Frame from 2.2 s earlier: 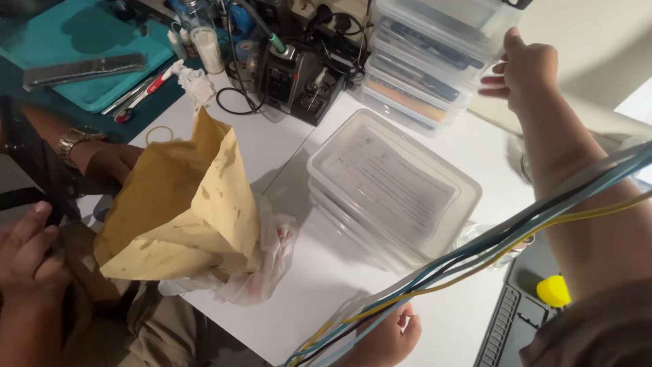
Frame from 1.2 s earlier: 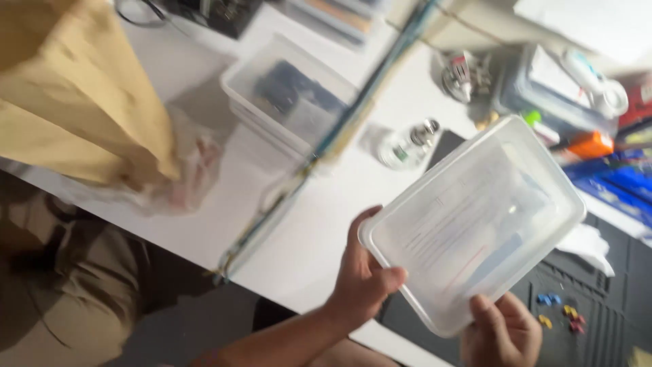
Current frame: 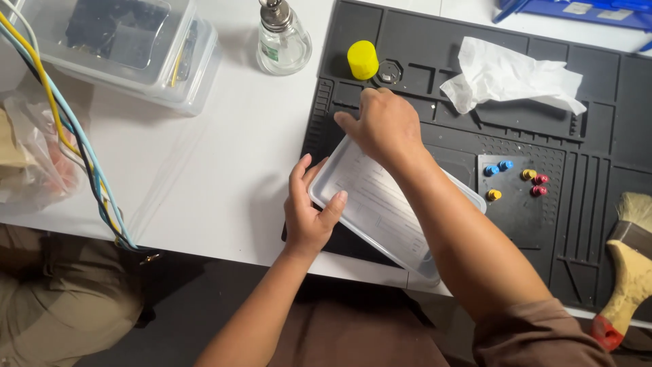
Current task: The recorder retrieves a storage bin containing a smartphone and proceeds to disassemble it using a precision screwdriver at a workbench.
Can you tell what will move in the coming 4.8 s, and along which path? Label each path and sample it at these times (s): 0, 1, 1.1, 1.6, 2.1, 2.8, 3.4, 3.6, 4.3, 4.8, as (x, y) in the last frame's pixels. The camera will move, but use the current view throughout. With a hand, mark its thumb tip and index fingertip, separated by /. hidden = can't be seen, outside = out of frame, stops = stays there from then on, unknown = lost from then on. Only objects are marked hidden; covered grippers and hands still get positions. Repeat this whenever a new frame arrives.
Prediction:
clear plastic bin with black phone: (395, 207) (412, 188) (406, 203) stops
clear plastic lid: (395, 204) (583, 201) (574, 191) (576, 214) (576, 214) (576, 214) (576, 214) (576, 214) (576, 214) (577, 207)
folded service receipt with red logo: (385, 209) (400, 195) (403, 196) (420, 158) (536, 131) (597, 103) (491, 207) (488, 212) (444, 161) (405, 209)
left hand: (342, 194)/(310, 156) (372, 202)/(360, 142) (370, 202)/(356, 146) (378, 97)/(369, 85) (369, 229)/(394, 188) (371, 207)/(383, 184) (434, 197)/(441, 187) (428, 213)/(431, 214) (383, 189)/(383, 190) (356, 198)/(340, 167)
right hand: (340, 117)/(369, 117) (556, 121)/(572, 121) (545, 122)/(568, 113) (486, 190)/(502, 180) (572, 189)/(578, 187) (525, 182)/(523, 148) (489, 148)/(471, 126) (456, 140)/(447, 90) (487, 168)/(489, 123) (507, 192)/(546, 149)

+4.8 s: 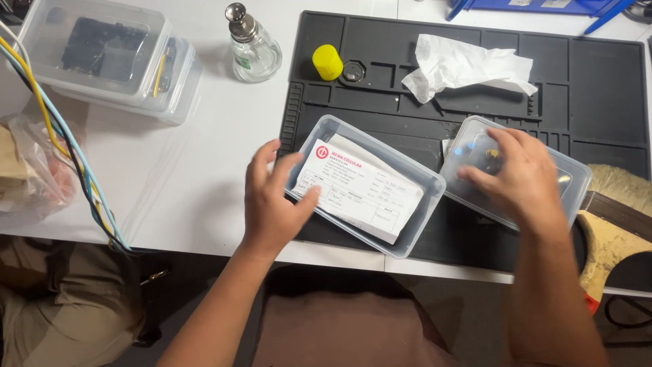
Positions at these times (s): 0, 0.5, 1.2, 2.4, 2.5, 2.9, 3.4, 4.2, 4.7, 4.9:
clear plastic bin with black phone: (365, 188) (365, 188) (361, 185) (348, 201) (352, 202) (398, 200) outside outside outside outside
clear plastic lid: (515, 177) (537, 160) (357, 184) (348, 199) (352, 201) (397, 199) outside outside outside outside
folded service receipt with red logo: (359, 189) (359, 189) (351, 186) (341, 199) (347, 198) (391, 198) outside outside outside outside
clear lidded bin with phone parts and battery: (94, 51) (94, 51) (94, 51) (44, 40) (53, 44) (85, 83) (103, 115) (103, 123) (235, 142) (298, 132)
clear plastic bin with opened phone: (124, 82) (124, 82) (124, 82) (95, 70) (98, 73) (120, 103) (134, 133) (133, 141) (131, 132) (131, 132)
clear plastic lid: (120, 75) (120, 75) (120, 75) (84, 63) (88, 66) (113, 96) (129, 128) (130, 136) (129, 130) (129, 130)
left hand: (316, 187)/(298, 159) (345, 213)/(333, 185) (299, 157)/(299, 146) (70, 72)/(75, 93) (83, 76)/(83, 92) (101, 125)/(94, 132) (118, 160)/(106, 170) (105, 168)/(109, 159) (161, 175)/(159, 162) (211, 167)/(211, 149)
right hand: (460, 173)/(489, 131) (572, 133)/(568, 142) (384, 139)/(386, 136) (406, 176)/(409, 188) (414, 191)/(419, 201) (438, 244)/(444, 241) (359, 38)/(364, 25) (203, 25)/(194, 29) (269, 133)/(292, 109) (327, 147)/(344, 125)

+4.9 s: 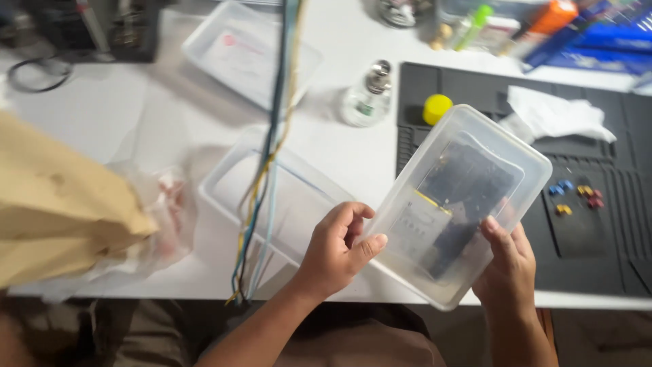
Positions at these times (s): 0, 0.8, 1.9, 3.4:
clear plastic bin with black phone: (253, 59) (253, 59) (253, 59) (176, 34)
clear plastic lid: (253, 56) (253, 56) (253, 56) (175, 30)
folded service receipt with red logo: (253, 59) (253, 59) (253, 59) (172, 34)
clear lidded bin with phone parts and battery: (456, 206) (452, 213) (445, 212) (248, 83)
left hand: (383, 241)/(372, 221) (383, 228)/(395, 216) (362, 171)/(347, 156) (168, 63)/(176, 79)
right hand: (491, 221)/(483, 198) (399, 272)/(417, 247) (492, 285)/(483, 291) (287, 72)/(286, 82)

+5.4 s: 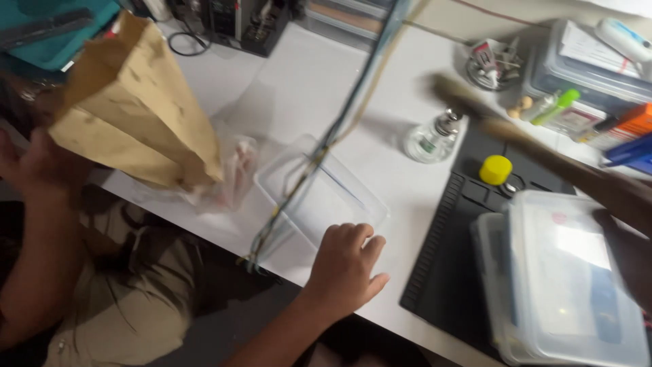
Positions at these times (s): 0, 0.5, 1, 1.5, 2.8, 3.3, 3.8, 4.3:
clear plastic bin with black phone: (576, 280) (576, 280) (576, 280) (576, 280) (498, 239) (401, 95) (358, 49) (341, 29)
clear plastic lid: (583, 277) (583, 277) (583, 277) (583, 277) (502, 238) (404, 89) (360, 43) (341, 23)
folded service receipt with red logo: (576, 280) (576, 280) (576, 280) (576, 280) (491, 236) (399, 95) (354, 49) (337, 32)
clear lidded bin with phone parts and battery: (530, 296) (530, 296) (530, 296) (530, 296) (461, 234) (376, 104) (343, 68) (329, 50)
clear plastic bin with opened phone: (322, 199) (322, 189) (308, 173) (303, 166) stops
clear plastic lid: (322, 197) (323, 188) (308, 171) (303, 164) stops
folded white service receipt: (322, 204) (314, 189) (303, 176) (300, 169) stops
wide paintbrush with red-tipped handle: hidden (335, 68) (415, 227) (617, 326) outside stops
left hand: (388, 277)/(381, 246) (342, 256)/(343, 226) (331, 231)/(330, 204) (433, 260)/(423, 237) (410, 225)/(405, 226) (343, 119)/(336, 123) (334, 85)/(327, 91) (341, 64)/(323, 66)

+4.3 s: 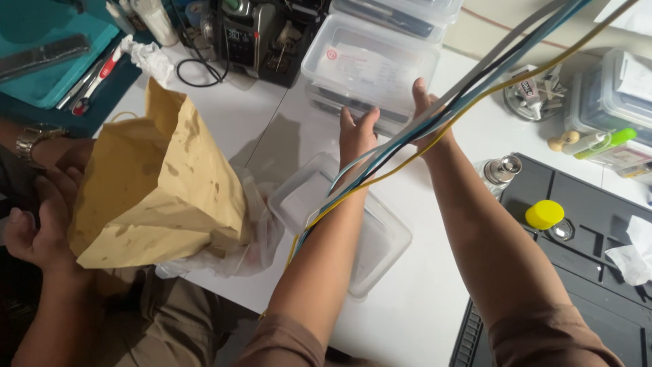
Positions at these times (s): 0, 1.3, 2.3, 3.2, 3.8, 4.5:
clear plastic bin with black phone: (372, 65) (472, 168) stops
clear plastic lid: (372, 59) (411, 122) stops
clear lidded bin with phone parts and battery: (362, 94) (459, 187) stops
clear plastic bin with opened phone: (340, 224) (548, 343) outside outside stops
clear plastic lid: (340, 222) (539, 336) (598, 354) (537, 301) (537, 304) (544, 306)
folded white service receipt: (336, 226) (530, 343) (566, 355) (597, 321) (553, 299) (555, 305)
left hand: (375, 109)/(349, 104) (474, 284)/(474, 256) outside/(581, 340) outside/(518, 318) (508, 352)/(523, 325) (514, 351)/(526, 325)
right hand: (423, 82)/(418, 99) outside/(612, 365) outside outside outside/(532, 349) outside/(553, 366)

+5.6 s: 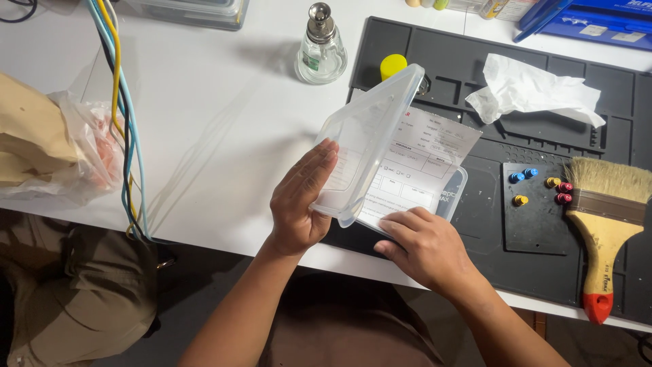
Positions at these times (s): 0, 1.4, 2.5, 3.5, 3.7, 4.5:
clear plastic bin with opened phone: (392, 183) (392, 183) (390, 185) (368, 173) (342, 110) outside
clear plastic lid: (367, 143) (385, 170) (390, 184) (384, 178) (381, 123) outside
folded white service receipt: (407, 168) (387, 169) (383, 186) (378, 181) (373, 131) outside
left hand: (334, 188)/(336, 152) (377, 205)/(380, 168) (332, 137)/(323, 121) (333, 113)/(320, 135) (305, 72)/(294, 78) (240, 136)/(225, 101)
right hand: (378, 246)/(382, 225) (444, 173)/(437, 168) (445, 192)/(465, 165) (434, 234)/(442, 224) (435, 188)/(447, 173) outside

